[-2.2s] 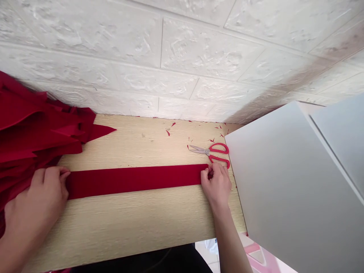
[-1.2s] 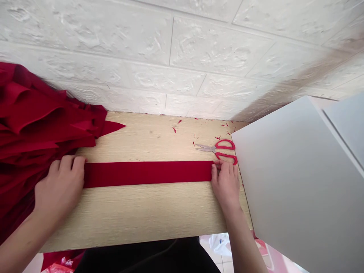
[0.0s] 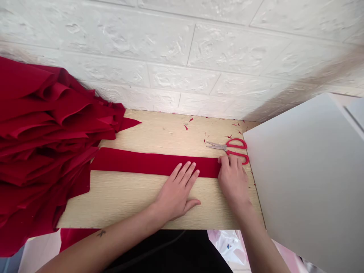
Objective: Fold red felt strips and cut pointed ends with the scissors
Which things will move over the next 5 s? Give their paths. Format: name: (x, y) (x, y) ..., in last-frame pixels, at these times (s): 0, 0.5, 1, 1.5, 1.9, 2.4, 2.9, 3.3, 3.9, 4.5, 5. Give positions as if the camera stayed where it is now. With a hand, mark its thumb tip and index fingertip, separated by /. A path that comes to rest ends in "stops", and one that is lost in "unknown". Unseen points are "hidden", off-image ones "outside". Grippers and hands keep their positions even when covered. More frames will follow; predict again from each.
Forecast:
red felt strip: (159, 165) (168, 165) (160, 164) (158, 164) (160, 165) (160, 164) (162, 164) (160, 165) (156, 166) (141, 164) (146, 161)
left hand: (201, 201)/(200, 171) (172, 178)/(165, 156) (130, 164)/(109, 151) (132, 165)/(108, 151) (133, 165)/(109, 151) (117, 161)/(98, 150) (118, 165)/(100, 149) (195, 165)/(199, 160) (197, 164)/(197, 165) (207, 141)/(202, 148) (206, 140)/(200, 148)
right hand: (225, 164)/(219, 163) (226, 165)/(219, 163) (225, 164)/(219, 163) (160, 183)/(164, 160) (197, 166)/(204, 151) (210, 167)/(215, 151) (211, 167)/(216, 151) (211, 167)/(217, 151) (232, 168)/(226, 161) (211, 144)/(206, 148) (211, 143)/(209, 141)

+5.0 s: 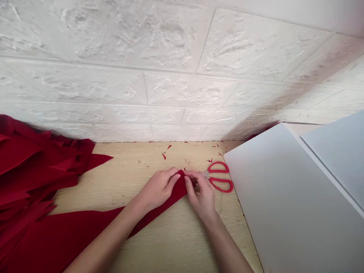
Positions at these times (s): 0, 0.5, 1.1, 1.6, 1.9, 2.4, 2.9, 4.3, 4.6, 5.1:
red felt strip: (102, 221) (109, 215) (104, 214) (99, 224) (97, 224) (90, 225) stops
left hand: (180, 174)/(174, 185) (185, 175)/(189, 177) (176, 168)/(179, 170) (177, 170)/(180, 165) (181, 171)/(182, 172) (179, 172)/(180, 175) (178, 172)/(178, 177) (178, 175)/(180, 178) (176, 174)/(178, 176) (176, 173)/(178, 177)
right hand: (186, 177)/(184, 175) (188, 178)/(189, 175) (188, 177)/(189, 176) (187, 182)/(186, 180) (188, 184)/(188, 182) (184, 177)/(182, 177) (185, 181)/(183, 189) (182, 177)/(178, 182) stops

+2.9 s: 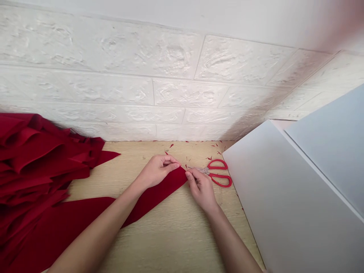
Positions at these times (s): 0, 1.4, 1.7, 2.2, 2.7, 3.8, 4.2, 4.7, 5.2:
right hand: (186, 172)/(185, 180) (183, 170)/(180, 175) (183, 170)/(179, 174) (183, 170)/(179, 174) (183, 170)/(177, 170) (185, 170)/(191, 183) (184, 171)/(192, 184) (179, 165)/(184, 177) (180, 167)/(186, 180)

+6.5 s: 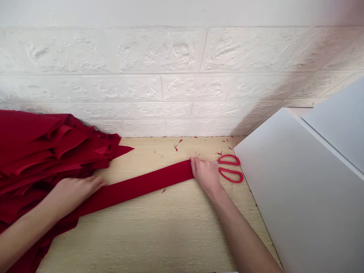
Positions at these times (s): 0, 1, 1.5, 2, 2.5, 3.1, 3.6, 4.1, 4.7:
red felt strip: (121, 192) (126, 191) (125, 192) (127, 191) (122, 192) (121, 192) (118, 192) (119, 192) (104, 188)
red-handled scissors: (221, 166) (221, 166) (221, 166) (221, 166) (221, 166) (221, 166) (218, 165) (226, 162) (175, 173)
left hand: (98, 179)/(96, 187) (176, 190)/(169, 167) (106, 197)/(98, 180) (110, 195)/(101, 176) (181, 166)/(181, 157) (183, 164)/(177, 171) (182, 163)/(175, 171) (181, 162)/(176, 168) (158, 139)/(156, 148)
right hand: (191, 159)/(193, 166) (191, 160)/(193, 166) (190, 160)/(193, 166) (190, 160)/(193, 166) (189, 159)/(192, 165) (188, 157)/(192, 166) (232, 174)/(222, 163) (215, 170)/(221, 168) (164, 183)/(168, 176)

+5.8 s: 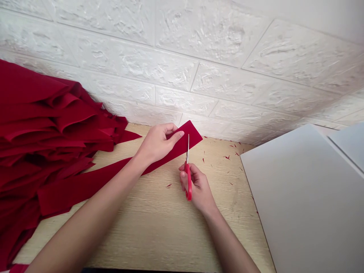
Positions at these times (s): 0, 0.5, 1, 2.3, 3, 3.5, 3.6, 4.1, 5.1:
left hand: (184, 132)/(178, 142) (185, 134)/(177, 143) (184, 133)/(177, 142) (188, 140)/(182, 149) (190, 138)/(190, 144) (190, 138)/(188, 146) (189, 137)/(186, 147) (187, 139)/(182, 148) (189, 146)/(184, 154)
right hand: (178, 170)/(179, 172) (183, 169)/(180, 175) (180, 168)/(181, 178) (185, 163)/(183, 175) (182, 165)/(184, 177) (180, 167)/(185, 179) (180, 167)/(185, 179) (179, 169)/(184, 181) (184, 163)/(184, 177)

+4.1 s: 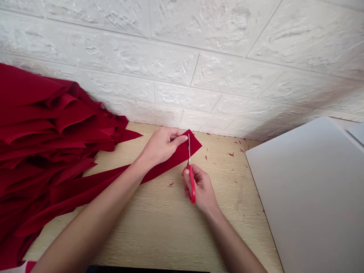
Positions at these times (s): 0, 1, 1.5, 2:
left hand: (188, 137)/(183, 147) (190, 144)/(186, 152) (191, 145)/(187, 154) (191, 147)/(187, 156)
right hand: (181, 168)/(186, 180) (186, 163)/(186, 176) (184, 164)/(187, 178) (183, 165)/(190, 178)

